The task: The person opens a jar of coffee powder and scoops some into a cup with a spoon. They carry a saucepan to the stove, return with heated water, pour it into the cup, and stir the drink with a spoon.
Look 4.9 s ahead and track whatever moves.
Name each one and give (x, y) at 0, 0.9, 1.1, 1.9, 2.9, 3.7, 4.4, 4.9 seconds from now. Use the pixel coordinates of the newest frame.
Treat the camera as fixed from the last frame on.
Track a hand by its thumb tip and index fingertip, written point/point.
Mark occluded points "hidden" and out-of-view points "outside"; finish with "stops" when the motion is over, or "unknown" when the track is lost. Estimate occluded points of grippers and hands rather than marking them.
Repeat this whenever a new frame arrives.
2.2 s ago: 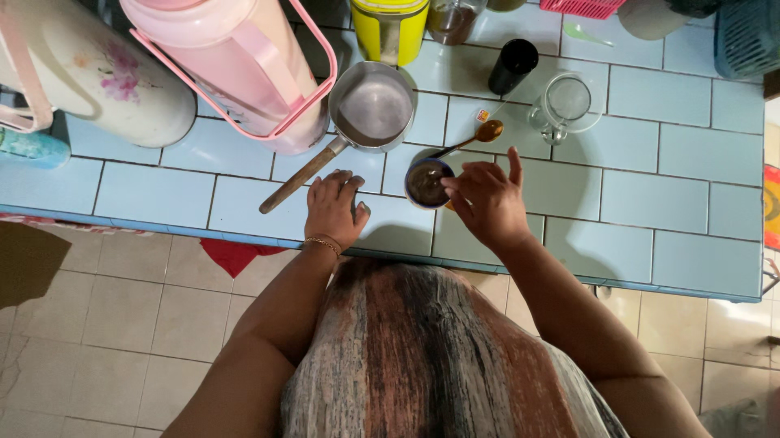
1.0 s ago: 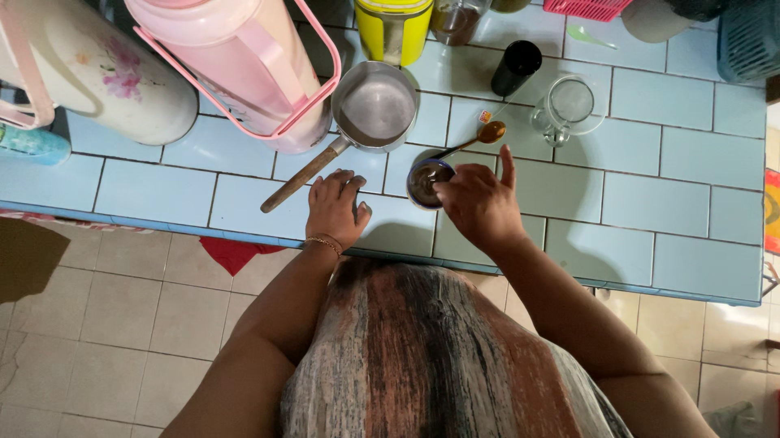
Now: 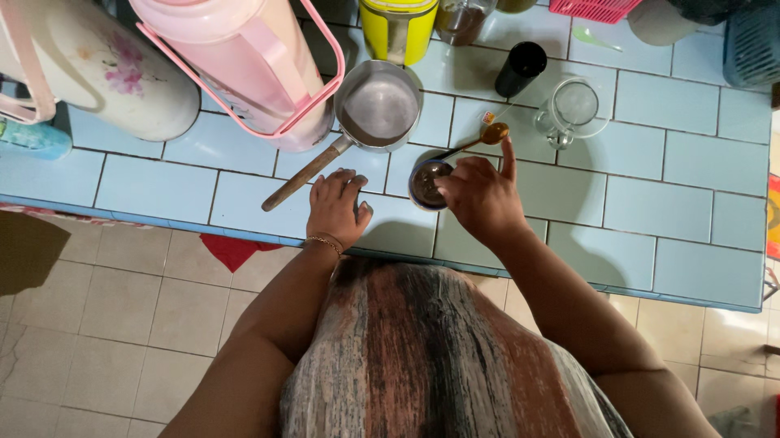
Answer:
metal teaspoon: (436, 180) (440, 180) (448, 181) (463, 184) (443, 186) (434, 182) stops
right hand: (446, 190)/(444, 187) (450, 188)/(448, 183) (458, 186)/(457, 180) (499, 180)/(490, 177) (453, 201)/(447, 190) (444, 188)/(442, 185) stops

